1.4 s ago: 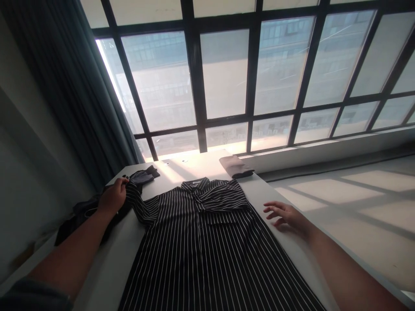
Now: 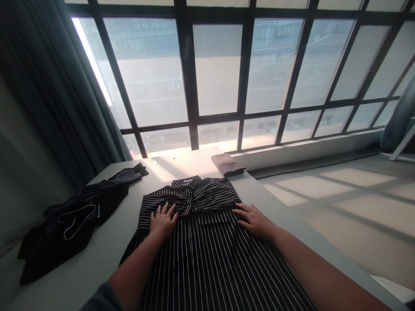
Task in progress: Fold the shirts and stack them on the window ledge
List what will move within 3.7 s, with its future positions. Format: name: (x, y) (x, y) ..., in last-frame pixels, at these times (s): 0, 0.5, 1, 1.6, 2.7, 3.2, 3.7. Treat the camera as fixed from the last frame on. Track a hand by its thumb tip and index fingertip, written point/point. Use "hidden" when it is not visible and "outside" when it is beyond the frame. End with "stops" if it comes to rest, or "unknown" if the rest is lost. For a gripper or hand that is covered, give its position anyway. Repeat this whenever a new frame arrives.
black shirt with white stripes: (201, 244) (200, 242) (196, 242) (194, 250) (190, 248) (191, 241) (186, 242)
left hand: (177, 214)/(175, 205) (173, 205)/(170, 198) (172, 202)/(170, 196) (155, 263)/(160, 244) (173, 213)/(171, 204) (173, 202)/(171, 195) (163, 277)/(172, 254)

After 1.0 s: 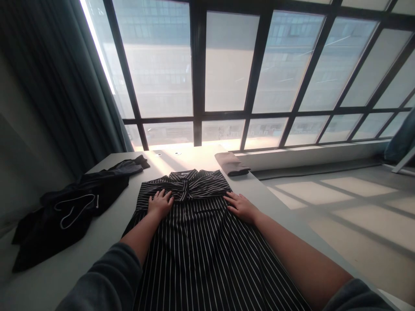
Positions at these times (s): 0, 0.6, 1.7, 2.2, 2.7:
black shirt with white stripes: (196, 239) (194, 248) (189, 245) (190, 237) (186, 240)
left hand: (173, 197)/(171, 191) (153, 259)/(159, 239) (174, 209)/(172, 199) (174, 197)/(172, 190) (161, 275)/(172, 252)
right hand: (227, 207)/(223, 197) (246, 241)/(240, 222) (206, 201)/(207, 191) (205, 191)/(205, 183) (221, 253)/(213, 228)

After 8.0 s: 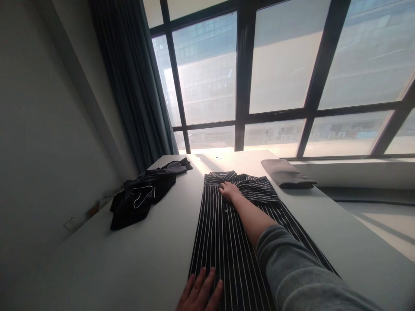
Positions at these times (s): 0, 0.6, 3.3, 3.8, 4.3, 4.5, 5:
black shirt with white stripes: (235, 238) (217, 229) (211, 230) (211, 233) (207, 235) (204, 237) (204, 241)
left hand: outside/(221, 282) (191, 298)/(199, 264) unknown
right hand: (219, 187)/(221, 182) (206, 183)/(209, 178) (208, 178)/(209, 177) (207, 182)/(210, 176) (202, 220)/(197, 204) (204, 233)/(199, 221) (215, 247)/(225, 245)

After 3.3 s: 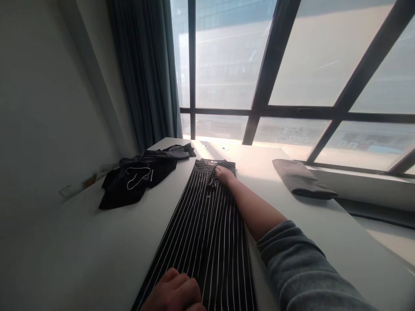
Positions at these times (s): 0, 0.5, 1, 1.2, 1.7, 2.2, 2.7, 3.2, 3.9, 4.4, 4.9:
black shirt with white stripes: (207, 225) (207, 228) (204, 234) (201, 237) (201, 242) (203, 250) (205, 248) (204, 249) (204, 249) (205, 248) (203, 257)
right hand: (213, 169)/(214, 168) (211, 174)/(214, 167) (200, 216)/(197, 197) (201, 231)/(197, 216) (212, 250)/(224, 250) (223, 261)/(221, 255) (225, 259)/(224, 255) (226, 260)/(223, 254) (222, 259)/(219, 253) (216, 274)/(209, 245) outside

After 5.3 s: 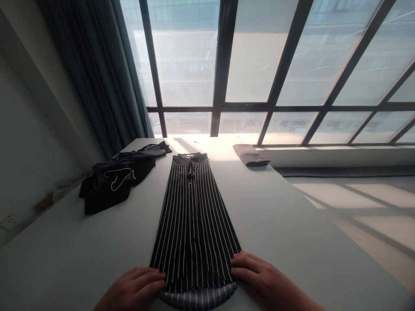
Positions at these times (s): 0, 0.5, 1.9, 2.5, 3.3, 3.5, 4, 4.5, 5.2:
black shirt with white stripes: (193, 219) (194, 222) (194, 203) (193, 204) (198, 228) (200, 223) (198, 220) (198, 214) (199, 222)
left hand: (151, 290)/(167, 285) (150, 274)/(162, 264) (167, 198)/(168, 201) (176, 204)/(178, 197) (189, 253)/(193, 232) (174, 197)/(174, 191) (179, 175)/(180, 174) (180, 169)/(179, 165) (169, 202)/(174, 194)
right hand: (242, 280)/(229, 275) (245, 280)/(229, 273) (217, 193)/(220, 197) (211, 200)/(208, 193) (216, 249)/(210, 227) (219, 199)/(217, 192) (211, 174)/(209, 174) (213, 168)/(211, 165) (227, 201)/(225, 206)

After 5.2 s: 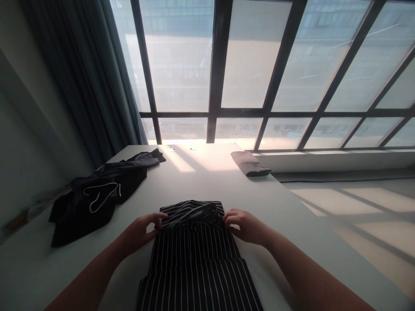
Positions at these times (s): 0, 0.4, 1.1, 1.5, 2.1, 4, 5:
black shirt with white stripes: (196, 255) (197, 257) (196, 259) (197, 259) (198, 262) (201, 276) (204, 235)
left hand: (159, 228)/(165, 217) (174, 225)/(180, 215) (190, 223)/(192, 220) (193, 234)/(199, 217) (185, 213)/(185, 211) outside (188, 230)/(185, 219)
right hand: (229, 225)/(226, 231) (217, 227)/(209, 214) (207, 223)/(204, 221) (202, 229)/(200, 210) (211, 212)/(207, 206) outside (220, 213)/(217, 201)

